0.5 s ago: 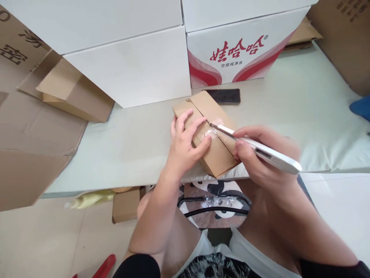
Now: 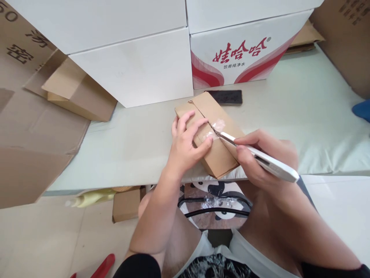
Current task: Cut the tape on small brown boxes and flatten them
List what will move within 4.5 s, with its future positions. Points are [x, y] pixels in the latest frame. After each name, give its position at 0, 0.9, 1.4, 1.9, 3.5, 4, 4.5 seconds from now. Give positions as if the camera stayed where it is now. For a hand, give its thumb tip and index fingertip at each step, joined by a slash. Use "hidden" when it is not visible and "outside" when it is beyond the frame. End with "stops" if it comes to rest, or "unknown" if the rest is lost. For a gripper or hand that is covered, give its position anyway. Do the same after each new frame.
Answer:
small brown cardboard box: [213, 135] [212, 136] [214, 135] [221, 127] [216, 191] [218, 172] [212, 156]
white utility knife: [260, 158] [259, 129] [271, 122] stops
left hand: [212, 138]/[208, 122] [210, 141]/[210, 136] [222, 155]/[210, 122] [226, 156]/[221, 122] unknown
right hand: [238, 144]/[234, 149] [244, 137]/[257, 124] [230, 158]/[229, 125] [247, 133]/[246, 124] [250, 132]/[255, 128] [254, 126]/[259, 124] [267, 118]/[263, 110]

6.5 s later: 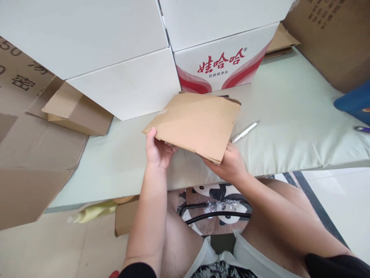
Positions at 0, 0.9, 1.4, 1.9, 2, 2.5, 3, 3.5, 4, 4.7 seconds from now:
small brown cardboard box: [195, 125] [196, 155] [210, 154] outside outside [283, 55] stops
small brown cardboard box: [78, 110] [78, 110] [78, 110] [78, 110] [78, 110] [78, 110] [78, 110] [78, 110] [83, 112] [180, 138]
left hand: [156, 126]/[165, 123] [138, 133]/[148, 125] [164, 140]/[162, 131] [170, 132]/[170, 136] [172, 131]/[172, 134] [176, 125]/[176, 129] [162, 131]/[161, 133] [98, 148]/[101, 154] [67, 167]/[73, 171] [131, 127]/[136, 126]
right hand: [202, 156]/[203, 154] [229, 134]/[227, 127] [247, 169]/[236, 159] [355, 173]/[334, 154] [368, 129]/[345, 134] [270, 69]/[270, 77] [260, 111]/[257, 113] [106, 134]/[104, 134] [81, 131]/[75, 116] [210, 137]/[196, 129]

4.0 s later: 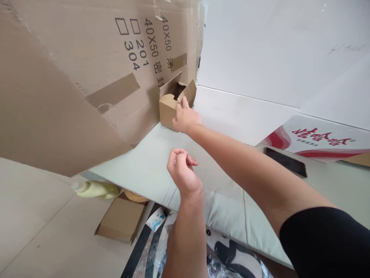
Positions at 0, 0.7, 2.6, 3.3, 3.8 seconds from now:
small brown cardboard box: [175, 104] [287, 185] [283, 166] [297, 179] [312, 186]
left hand: [185, 153]/[186, 160] [266, 154]/[257, 152] [269, 157]/[261, 167] [282, 170]/[273, 182] [290, 170]/[276, 163]
right hand: [175, 120]/[175, 106] [360, 216]/[335, 195] [368, 241]/[361, 212] outside/[362, 219] [350, 247]/[334, 217]

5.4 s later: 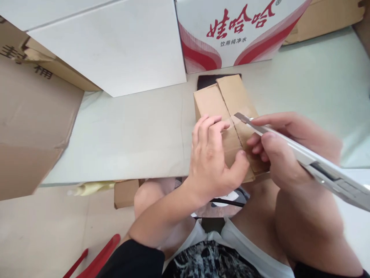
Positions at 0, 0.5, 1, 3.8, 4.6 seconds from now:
small brown cardboard box: [228, 124] [225, 123] [235, 129] [205, 161] [197, 125]
white utility knife: hidden [279, 159] [328, 129] hidden hidden
left hand: [241, 152]/[233, 129] [238, 152]/[231, 132] [256, 181]/[248, 145] [171, 123]/[178, 122] [164, 107]/[170, 103]

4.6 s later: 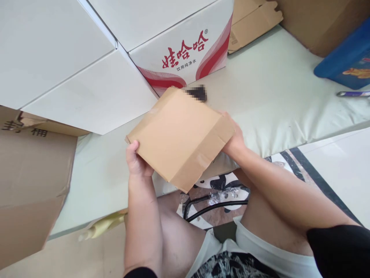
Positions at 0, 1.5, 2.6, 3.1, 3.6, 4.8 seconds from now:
small brown cardboard box: [180, 139] [166, 148] [204, 148] outside [254, 25] [254, 25]
small brown cardboard box with torn patch: [52, 125] [52, 125] [52, 125] [52, 125] [52, 125] [41, 121]
left hand: [136, 138]/[145, 131] [110, 150]/[117, 142] [105, 154]/[127, 140] [112, 146]/[131, 136] [111, 145]/[133, 138] [41, 193]/[58, 192]
right hand: [206, 126]/[208, 122] [222, 113]/[224, 111] [252, 152]/[247, 149] [313, 40]/[329, 28] [228, 103]/[233, 98] [42, 147]/[48, 146]

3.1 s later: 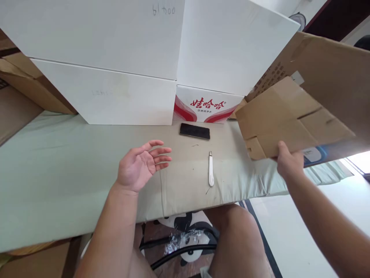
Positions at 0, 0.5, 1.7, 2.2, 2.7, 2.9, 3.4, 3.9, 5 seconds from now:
small brown cardboard box: [286, 120] [246, 112] stops
small brown cardboard box with torn patch: [38, 86] [38, 86] [32, 79] [126, 153] [166, 167] [173, 168] [182, 164] [183, 166] [172, 159]
left hand: [147, 146]/[162, 144] [152, 145]/[163, 146] outside/[19, 176] outside [145, 130]/[130, 133] [171, 144]/[144, 131] [160, 151]/[141, 136] [169, 146]/[151, 133] [146, 142]/[146, 135]
right hand: [278, 138]/[282, 135] [223, 148]/[226, 146] [6, 105]/[12, 106] [152, 175]/[161, 179] [197, 203]/[198, 211] [189, 215]/[190, 221] [205, 171]/[205, 174] [204, 181]/[214, 184] [209, 170]/[203, 158]

